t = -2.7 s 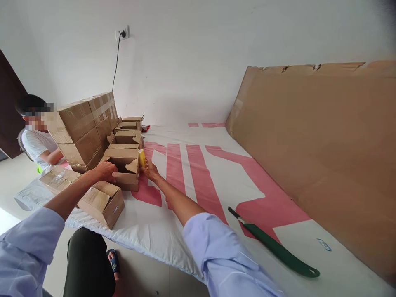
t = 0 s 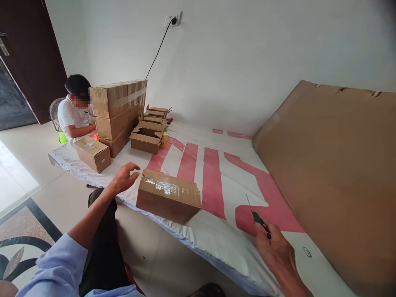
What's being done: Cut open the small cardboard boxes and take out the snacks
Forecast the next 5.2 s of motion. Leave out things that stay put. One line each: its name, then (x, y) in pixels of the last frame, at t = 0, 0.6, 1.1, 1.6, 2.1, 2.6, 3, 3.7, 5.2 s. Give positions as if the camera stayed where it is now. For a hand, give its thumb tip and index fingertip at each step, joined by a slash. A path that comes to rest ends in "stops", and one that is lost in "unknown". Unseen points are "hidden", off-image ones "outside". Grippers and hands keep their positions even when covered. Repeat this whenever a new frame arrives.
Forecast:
green-handled knife: (259, 220) (199, 187) (181, 176) (176, 174) (198, 182) (224, 192) (248, 224) hidden (259, 243)
small cardboard box: (168, 196) (168, 196) (168, 196) (168, 196) (170, 197) (172, 196) (175, 196) (169, 199) (181, 204)
purple snack pack: hidden hidden hidden hidden hidden hidden (174, 191) (170, 195) (180, 203)
left hand: (140, 174)/(143, 172) (145, 178)/(147, 180) (150, 181)/(151, 177) (149, 181)/(155, 175) (151, 182)/(157, 178) (153, 181)/(158, 177) (151, 198)/(157, 168) (145, 208)/(151, 170) (158, 215)/(161, 175)
right hand: (254, 222)/(251, 221) (197, 189)/(198, 195) (179, 179)/(176, 182) (175, 176)/(174, 183) (198, 185)/(202, 193) (221, 191)/(226, 198) (250, 228)/(245, 225) (176, 198)/(176, 196) (188, 213)/(190, 206)

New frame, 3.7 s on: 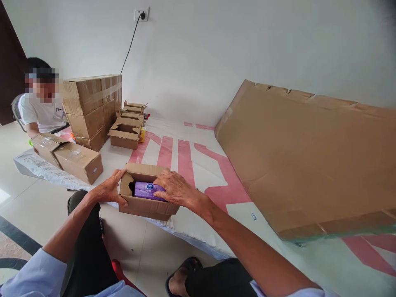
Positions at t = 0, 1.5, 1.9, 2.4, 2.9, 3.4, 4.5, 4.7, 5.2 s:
small cardboard box: (148, 194) (160, 197) (160, 200) (160, 199) (160, 199) (160, 199) (160, 199) (159, 193) (163, 198)
purple snack pack: (149, 191) (158, 196) (171, 176) (160, 169) (153, 159) (154, 158) (149, 165) (135, 140) (125, 148)
left hand: (126, 206)/(131, 168) (140, 211)/(140, 172) (142, 208)/(138, 167) (147, 168)/(152, 161) (146, 163)/(147, 160) (147, 163)/(147, 161) (136, 168)/(143, 155) (124, 148)/(128, 137) (120, 150)/(122, 143)
right hand: (155, 192)/(155, 190) (167, 204)/(168, 197) (183, 175)/(180, 172) (182, 160)/(172, 157) (166, 160)/(159, 155) (166, 160)/(158, 157) (165, 180)/(167, 162) (179, 188)/(181, 174) (188, 188)/(183, 183)

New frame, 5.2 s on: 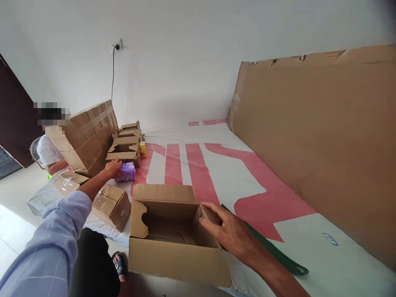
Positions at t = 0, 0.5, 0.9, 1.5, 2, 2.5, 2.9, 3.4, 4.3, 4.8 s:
green-handled knife: (267, 246) (267, 246) (267, 246) (267, 246) (267, 246) (267, 246) (267, 246) (267, 246) (243, 222) (159, 220)
small cardboard box: (173, 235) (179, 230) (183, 228) (150, 177) (121, 160) (125, 151) (127, 150) (122, 159) stops
purple snack pack: (126, 172) (131, 161) (132, 157) (126, 156) hidden hidden hidden hidden hidden hidden
small cardboard box: (111, 206) (111, 206) (111, 206) (111, 206) (111, 206) (111, 206) (111, 206) (120, 214) (144, 234) (141, 238)
left hand: (121, 175)/(122, 167) (126, 161)/(125, 157) (131, 158)/(128, 153) (143, 186)/(145, 186) (126, 170)/(124, 166) (128, 157)/(126, 154) (124, 161)/(123, 149) unknown
right hand: (203, 217)/(196, 209) (211, 218)/(205, 211) (213, 211)/(210, 205) (195, 201)/(197, 192) (193, 221)/(188, 217) (194, 221)/(189, 216) (194, 223)/(190, 217) (210, 226)/(207, 219) (239, 227)/(239, 228) (156, 222)/(158, 221)

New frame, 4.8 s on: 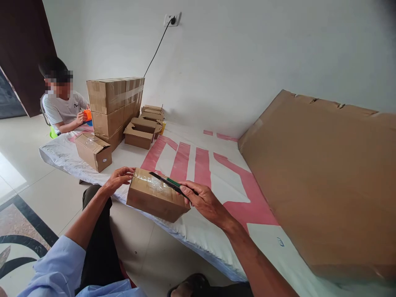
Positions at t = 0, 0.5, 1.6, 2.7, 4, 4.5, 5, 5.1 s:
green-handled knife: (178, 186) (174, 183) (169, 186) (162, 180) (175, 179) (168, 178) (180, 182) (189, 185)
small cardboard box: (158, 196) (159, 196) (161, 199) (162, 198) (165, 198) stops
left hand: (134, 177)/(134, 174) (133, 181)/(136, 176) (136, 188)/(133, 180) (136, 188)/(136, 184) (139, 187)/(145, 182) (140, 190)/(148, 181) (141, 187)/(149, 181) (141, 187)/(149, 181)
right hand: (179, 186)/(173, 189) (174, 182)/(171, 188) (172, 186)/(168, 188) (163, 180)/(168, 188) (176, 179)/(174, 185) (168, 179)/(166, 184) (179, 181)/(187, 188) (187, 184)/(194, 191)

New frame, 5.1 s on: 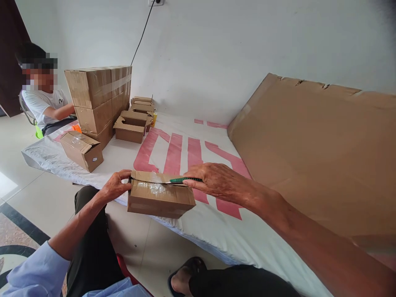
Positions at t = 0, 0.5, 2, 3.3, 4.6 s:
green-handled knife: (183, 181) (226, 195) (217, 213) stops
white snack pouch: hidden hidden (151, 190) (166, 161) (155, 152)
left hand: (134, 186)/(142, 179) (135, 187)/(143, 177) (137, 208)/(138, 167) (147, 169)/(149, 151) (144, 157)/(140, 152)
right hand: (180, 181)/(187, 187) (225, 197)/(222, 196) (170, 212)/(165, 211) (182, 155)/(182, 161) (161, 160)/(163, 162)

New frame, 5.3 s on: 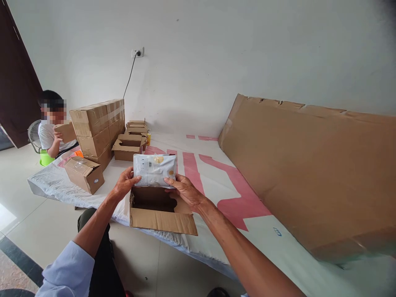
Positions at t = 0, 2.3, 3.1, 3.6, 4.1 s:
small cardboard box: (161, 211) (126, 160) (128, 159) (130, 152) (131, 150)
white snack pouch: (155, 171) (142, 161) hidden hidden hidden
left hand: (144, 176)/(142, 171) (109, 163)/(111, 164) (127, 165)/(124, 162) (128, 156)/(126, 154) (128, 155)/(126, 147)
right hand: (163, 179)/(162, 177) (133, 160)/(134, 159) (181, 205)/(175, 204) (187, 213)/(179, 211) (188, 213)/(180, 212)

